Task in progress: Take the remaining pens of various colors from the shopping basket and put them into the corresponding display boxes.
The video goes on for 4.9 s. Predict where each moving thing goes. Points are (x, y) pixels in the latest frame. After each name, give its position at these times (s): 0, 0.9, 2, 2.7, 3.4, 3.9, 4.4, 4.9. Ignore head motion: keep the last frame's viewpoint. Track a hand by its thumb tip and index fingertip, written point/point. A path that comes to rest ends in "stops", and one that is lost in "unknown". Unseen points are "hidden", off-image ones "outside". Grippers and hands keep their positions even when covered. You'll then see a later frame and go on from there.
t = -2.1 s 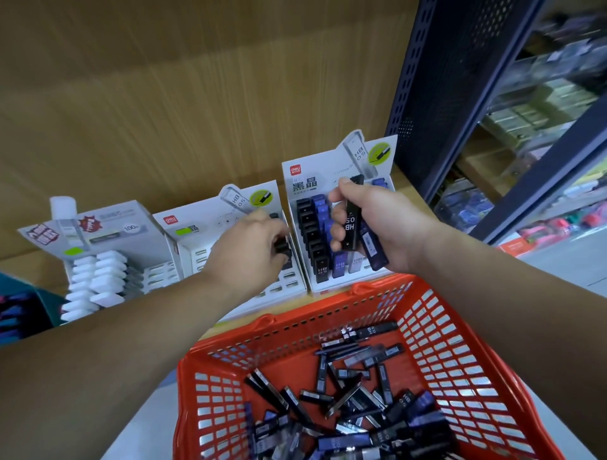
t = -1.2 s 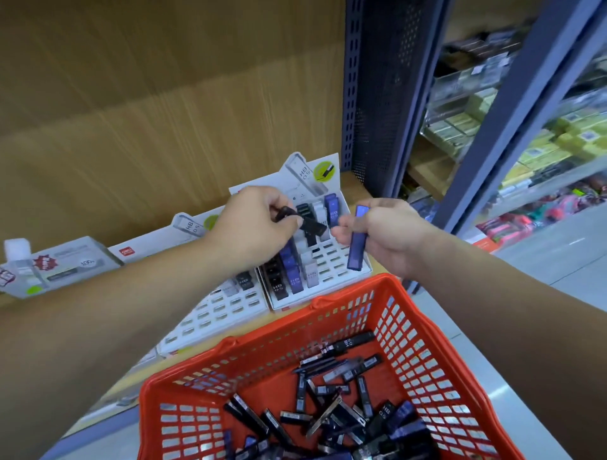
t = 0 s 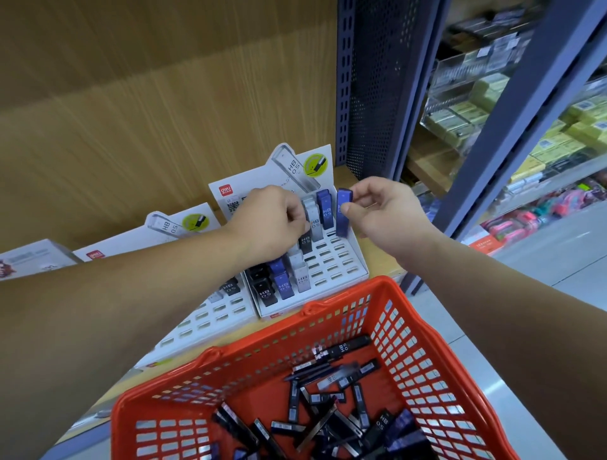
long black lead case: (305, 239) (296, 230) stops
long blue lead case: (342, 212) (326, 214) (331, 216) stops
long black lead case: hidden hidden hidden hidden hidden hidden (375, 387) (329, 374)
left hand: (305, 223)/(300, 230) (259, 233)/(265, 236) (244, 282)/(254, 276) (284, 456)/(236, 425) outside/(270, 407) (306, 459)/(282, 424) (278, 441)/(278, 430) (279, 450)/(260, 448)
right hand: (345, 205)/(345, 202) (326, 211)/(322, 198) (314, 284)/(327, 285) (358, 423)/(408, 421) (331, 378)/(361, 395) (339, 382)/(362, 382) (354, 403)/(355, 401) (278, 406)/(308, 429)

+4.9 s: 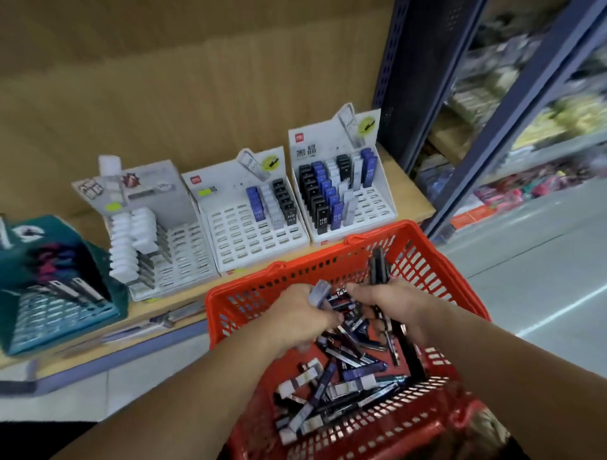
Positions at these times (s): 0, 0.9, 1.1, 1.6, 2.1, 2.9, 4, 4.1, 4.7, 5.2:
long blue lead case: hidden (277, 198) (282, 194) (306, 177) (369, 158) (396, 179) (387, 162) (377, 168) (379, 177) (384, 166)
short blue lead case: (320, 293) (250, 196) (252, 189) (272, 159) (351, 133) (370, 161) (374, 136) (368, 146) (386, 157) (361, 160)
short grey lead case: hidden (289, 197) (292, 198) (345, 203) (406, 185) (398, 192) (407, 197) (408, 198) (413, 185) (407, 176)
long black lead case: (378, 267) (332, 162) (335, 165) (386, 175) (453, 178) (446, 169) (449, 176) (452, 179) (465, 171) (463, 168)
dark red lead case: hidden hidden hidden (400, 198) (457, 194) (452, 183) (459, 190) (461, 189) (471, 186) (469, 179)
left hand: (341, 317)/(327, 316) (255, 221)/(271, 193) (266, 201)/(271, 195) (290, 165)/(291, 171) (362, 141)/(359, 145) (389, 181)/(392, 170) (382, 147)/(383, 145) (371, 156)/(372, 153) (381, 163)/(375, 166) (373, 140)/(385, 153)
right hand: (342, 287)/(360, 306) (304, 177)/(307, 185) (307, 180)/(310, 185) (362, 183)/(364, 189) (428, 179)/(425, 186) (420, 169)/(417, 173) (423, 179)/(428, 181) (424, 180)/(430, 182) (433, 176)/(434, 178) (428, 174)/(429, 175)

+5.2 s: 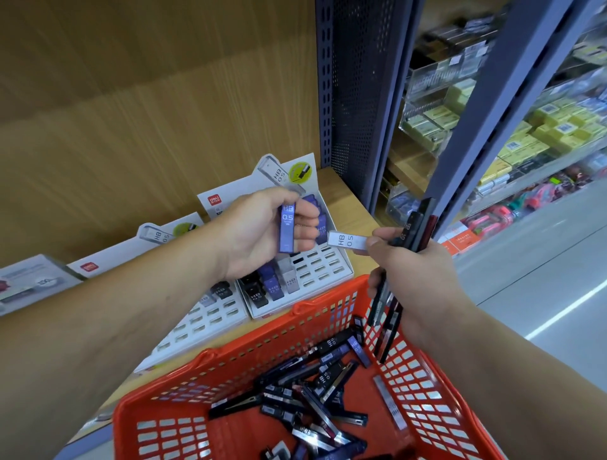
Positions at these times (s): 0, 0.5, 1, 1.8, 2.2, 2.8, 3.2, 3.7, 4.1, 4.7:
short blue lead case: (286, 228) (298, 249) (310, 222) (276, 226) (221, 232) (199, 284) (211, 274) (212, 279) (216, 283) (235, 278)
short grey lead case: (347, 241) (326, 259) (334, 221) (264, 213) (231, 209) (201, 261) (219, 258) (220, 263) (225, 267) (241, 256)
short black lead case: hidden (380, 236) (350, 245) (288, 225) (239, 228) (216, 282) (231, 262) (231, 270) (236, 277) (252, 273)
long black lead case: (414, 228) (391, 232) (363, 244) (333, 266) (298, 250) (287, 230) (298, 237) (292, 246) stops
long grey lead case: hidden hidden hidden hidden hidden hidden hidden hidden (317, 212) (290, 218)
dark red lead case: (422, 242) (385, 310) (383, 328) (373, 355) (375, 309) (333, 186) (321, 207) (299, 228) (326, 221) (302, 232)
left hand: (298, 201)/(315, 216) (326, 274)/(314, 262) (367, 256)/(327, 252) (321, 228)/(330, 232) (271, 235)/(264, 241) (242, 289)/(238, 296) (254, 262)/(237, 294) (260, 269)/(235, 297) (261, 278)/(245, 290) (281, 271)/(284, 275)
right hand: (371, 238)/(375, 237) (339, 250)/(337, 256) (306, 295)/(338, 298) (285, 293)/(317, 322) (303, 273)/(334, 292) (303, 208)/(308, 209) (308, 220)/(309, 218) (299, 236)/(298, 232) (282, 184)/(297, 205) (278, 167)/(266, 193)

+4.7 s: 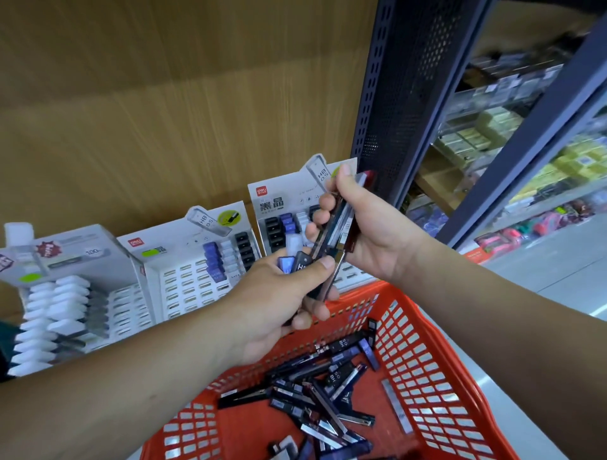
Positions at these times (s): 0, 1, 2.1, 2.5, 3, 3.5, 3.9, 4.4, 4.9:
short blue lead case: (286, 265) (261, 238) (242, 238) (271, 257) (265, 264) (260, 259) (245, 263) (101, 317) outside
short grey lead case: (293, 245) (271, 217) (253, 222) (288, 243) (283, 250) (277, 245) (255, 248) (123, 284) outside
short black lead case: (303, 262) (277, 240) (254, 239) (282, 257) (276, 266) (272, 261) (258, 263) (123, 316) outside
long grey lead case: (343, 213) hidden (307, 229) (357, 224) (343, 234) (338, 233) hidden hidden hidden
teal-capped dark lead case: hidden hidden (349, 213) (385, 198) (353, 219) (349, 216) (320, 228) (172, 273) outside
teal-capped dark lead case: hidden hidden hidden hidden hidden hidden (332, 239) (212, 291) outside
dark red lead case: (353, 228) (333, 268) (364, 209) (392, 193) (355, 214) (342, 215) (348, 205) (220, 247) outside
left hand: (332, 261)/(330, 267) (304, 240)/(303, 238) (276, 238)/(284, 247) (311, 254)/(307, 271) (304, 262)/(297, 283) (298, 258)/(296, 271) (290, 257)/(271, 289) (175, 318)/(180, 333) outside
right hand: (338, 166)/(324, 188) (292, 274)/(308, 288) (323, 219)/(318, 215) (367, 213)/(373, 208) (351, 230)/(345, 227) (339, 223)/(334, 212) (317, 176)/(310, 192) (161, 205)/(144, 225) outside

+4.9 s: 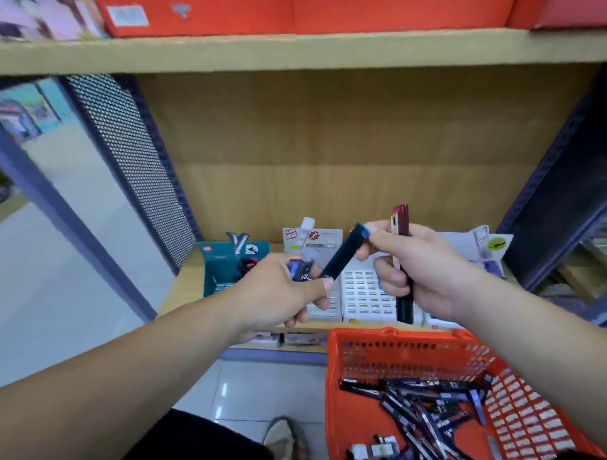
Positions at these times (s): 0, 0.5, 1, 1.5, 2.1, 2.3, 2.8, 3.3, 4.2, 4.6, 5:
short blue lead case: (295, 268) (229, 303) (204, 296) (212, 300) (210, 296) (209, 294) (212, 287) (218, 283) (197, 294) (194, 300) (189, 301)
short grey lead case: (310, 256) (243, 294) (213, 289) (222, 293) (220, 288) (219, 287) (224, 276) (226, 270) (204, 282) (200, 289) (196, 290)
short black lead case: (303, 271) (236, 307) (210, 297) (217, 302) (216, 298) (215, 296) (218, 288) (226, 284) (205, 295) (202, 301) (198, 301)
teal-capped dark lead case: (344, 252) (267, 293) (247, 285) (247, 294) (246, 296) (244, 296) hidden hidden (250, 292) stops
teal-capped dark lead case: (399, 275) (332, 315) hidden hidden hidden hidden (253, 296) (250, 295) (259, 284) (263, 289) (260, 296)
dark red lead case: (404, 251) (310, 263) (260, 266) (251, 281) (241, 280) (244, 278) (254, 268) (250, 267) (229, 284) (228, 290) (222, 291)
left hand: (331, 283)/(321, 288) (253, 322)/(245, 320) (225, 305)/(215, 311) (231, 308)/(226, 313) (230, 304)/(225, 309) (228, 301)/(224, 306) (235, 288)/(236, 297) (244, 286)/(241, 291) (222, 301)/(216, 301) (218, 305)/(216, 300) (214, 305)/(213, 302)
right hand: (367, 232)/(360, 238) (286, 267)/(285, 274) (248, 270)/(249, 272) (243, 284)/(245, 283) (241, 282)/(241, 281) (237, 284)/(241, 278) (247, 242)/(240, 261) (241, 253)/(243, 271) (251, 284)/(253, 276) (254, 291)/(256, 285) (255, 296)/(254, 292)

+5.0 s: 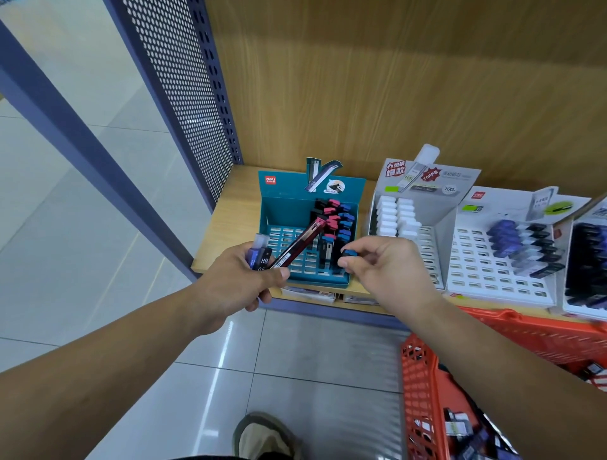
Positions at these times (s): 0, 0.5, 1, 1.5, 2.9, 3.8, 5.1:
short blue lead case: (252, 257) (250, 255) (249, 253) (256, 245) (261, 238) (262, 246) outside
short grey lead case: (261, 242) (258, 239) (259, 239) (264, 228) (273, 224) (272, 233) outside
short black lead case: (264, 258) (261, 255) (264, 255) (270, 244) (269, 239) (270, 248) outside
dark red lead case: (298, 246) (296, 244) (297, 237) (304, 225) (317, 226) (317, 250) hidden
left hand: (289, 267)/(283, 259) (287, 265)/(281, 256) (289, 261)/(282, 255) (297, 252)/(286, 253) (283, 243)/(282, 251) (285, 255)/(279, 260) outside
right hand: (344, 257)/(342, 251) (340, 255)/(339, 250) (336, 247)/(346, 231) (331, 200)/(329, 196) (324, 200)/(333, 201) (305, 233)/(314, 235) outside

